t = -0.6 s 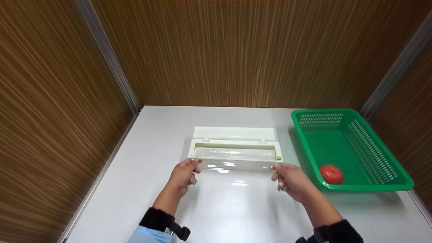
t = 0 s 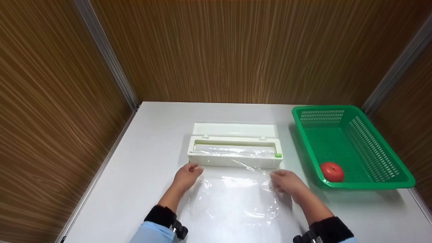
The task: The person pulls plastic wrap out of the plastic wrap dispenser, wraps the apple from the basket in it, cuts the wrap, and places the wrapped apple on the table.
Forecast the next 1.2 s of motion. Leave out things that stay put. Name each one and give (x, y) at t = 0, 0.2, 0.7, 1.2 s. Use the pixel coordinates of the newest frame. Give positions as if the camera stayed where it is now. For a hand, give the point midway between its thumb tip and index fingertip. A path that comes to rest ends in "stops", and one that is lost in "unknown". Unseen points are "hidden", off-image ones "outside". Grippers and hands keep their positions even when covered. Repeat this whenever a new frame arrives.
clear plastic wrap sheet: (235, 190) (235, 188) (235, 179) (235, 180)
left hand: (204, 165) (205, 157) (208, 148) (207, 153)
right hand: (274, 173) (274, 162) (271, 153) (272, 160)

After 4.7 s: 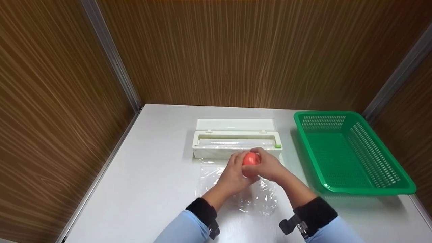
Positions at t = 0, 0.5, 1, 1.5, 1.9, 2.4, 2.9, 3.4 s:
clear plastic wrap sheet: (247, 196) (247, 196) (247, 196) (247, 196) (247, 196) (238, 185) (238, 177) (239, 174)
red apple: (251, 162) (242, 158) (236, 171) (234, 182) stops
left hand: (258, 162) (246, 156) (241, 169) (237, 181) (228, 191) (224, 200) (227, 197) (230, 188)
right hand: (250, 158) (250, 157) (242, 170) (239, 180) (249, 185) (251, 202) (251, 191) (247, 182)

